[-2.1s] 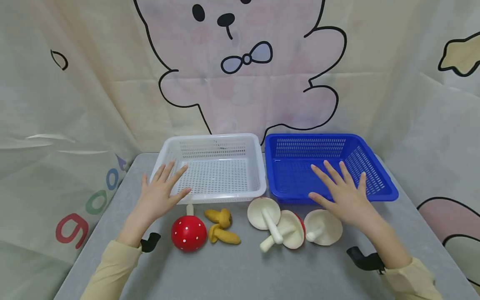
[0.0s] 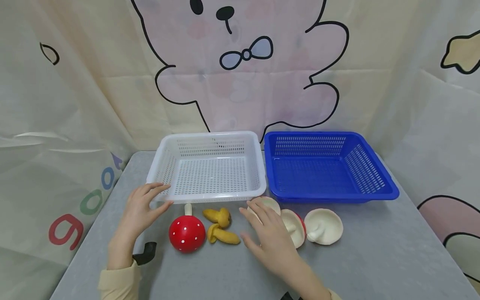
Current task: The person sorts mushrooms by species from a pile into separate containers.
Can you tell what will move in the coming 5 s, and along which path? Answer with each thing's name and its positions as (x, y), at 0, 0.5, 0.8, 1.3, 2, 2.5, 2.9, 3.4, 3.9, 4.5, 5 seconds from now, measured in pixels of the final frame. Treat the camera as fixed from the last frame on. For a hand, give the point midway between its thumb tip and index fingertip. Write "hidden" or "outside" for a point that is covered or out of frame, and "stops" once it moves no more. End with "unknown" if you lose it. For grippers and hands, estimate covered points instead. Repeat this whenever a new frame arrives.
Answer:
yellow mushroom with wide cap: (223, 236) (223, 236) (223, 236) (223, 236) (212, 234) (212, 235) (211, 235) (211, 232) (212, 223) (221, 206) (228, 187)
right hand: (244, 223) (227, 235) (219, 238) (219, 240) (221, 238) (219, 237) (219, 239) (219, 237) (221, 228) (230, 212) (238, 193)

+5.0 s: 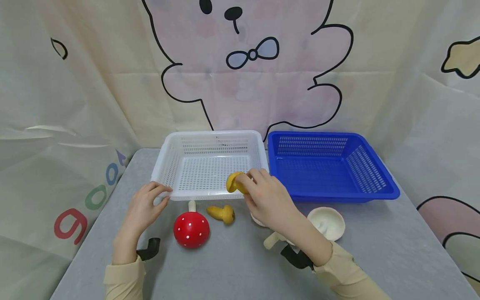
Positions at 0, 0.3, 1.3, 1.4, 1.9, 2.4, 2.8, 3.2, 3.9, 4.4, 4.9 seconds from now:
yellow mushroom with wide cap: (236, 182) (235, 172) (232, 161) (232, 161) (236, 163) (236, 166) (247, 179) stops
right hand: (245, 189) (245, 178) (238, 163) (239, 163) (242, 165) (242, 167) (245, 167) (245, 167) (240, 172) (235, 182) (224, 195)

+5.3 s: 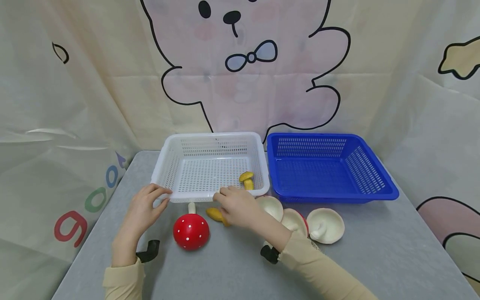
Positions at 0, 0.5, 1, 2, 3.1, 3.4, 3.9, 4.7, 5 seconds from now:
yellow mushroom with small cap: (218, 216) (218, 216) (211, 214) (216, 214) (219, 203) (221, 196) (226, 179) (224, 165) (220, 163)
right hand: (220, 206) (216, 218) (216, 219) (222, 218) (228, 211) (229, 205) (235, 189) (226, 170) (221, 168)

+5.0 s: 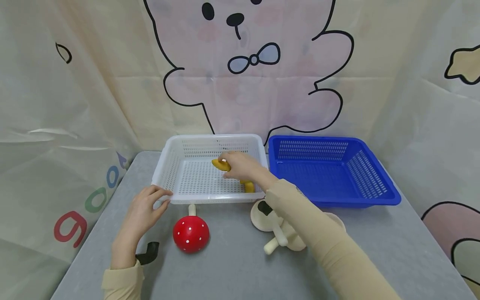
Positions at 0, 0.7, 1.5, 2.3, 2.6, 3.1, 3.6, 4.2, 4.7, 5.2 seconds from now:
yellow mushroom with small cap: (221, 165) (229, 179) stops
left hand: (171, 200) (172, 201) (172, 201) (172, 201) (172, 201) (179, 202) (202, 205) (230, 214) (251, 224) (263, 228)
right hand: (222, 170) (222, 170) (227, 169) (238, 173) (245, 174) (259, 178) (282, 182) (303, 195) (329, 197) (351, 203)

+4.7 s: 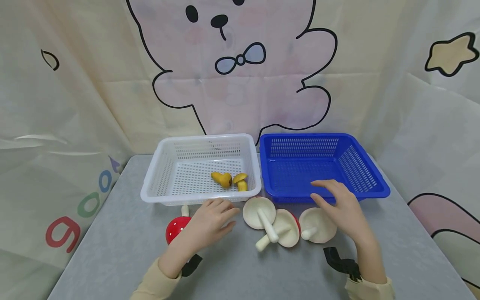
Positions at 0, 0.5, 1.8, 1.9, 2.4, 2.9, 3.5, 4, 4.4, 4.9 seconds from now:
red-capped mushroom with white stem: (262, 217) (262, 217) (262, 217) (262, 217) (264, 216) (266, 221) (270, 223) (279, 218) (284, 205) (284, 180)
left hand: (241, 222) (253, 225) (272, 229) (272, 229) (273, 231) (276, 233) (283, 238) (293, 237) (302, 221) (300, 198)
right hand: (316, 191) (339, 196) (355, 196) stops

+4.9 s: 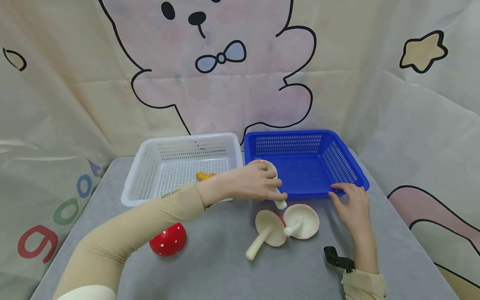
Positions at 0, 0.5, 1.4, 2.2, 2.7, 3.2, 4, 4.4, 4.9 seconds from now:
red-capped mushroom with white stem: (267, 178) (271, 168) (272, 164) (267, 163) stops
left hand: (282, 196) (284, 184) (283, 173) (285, 185) (284, 188) (283, 198) (279, 222) (277, 232) (275, 237)

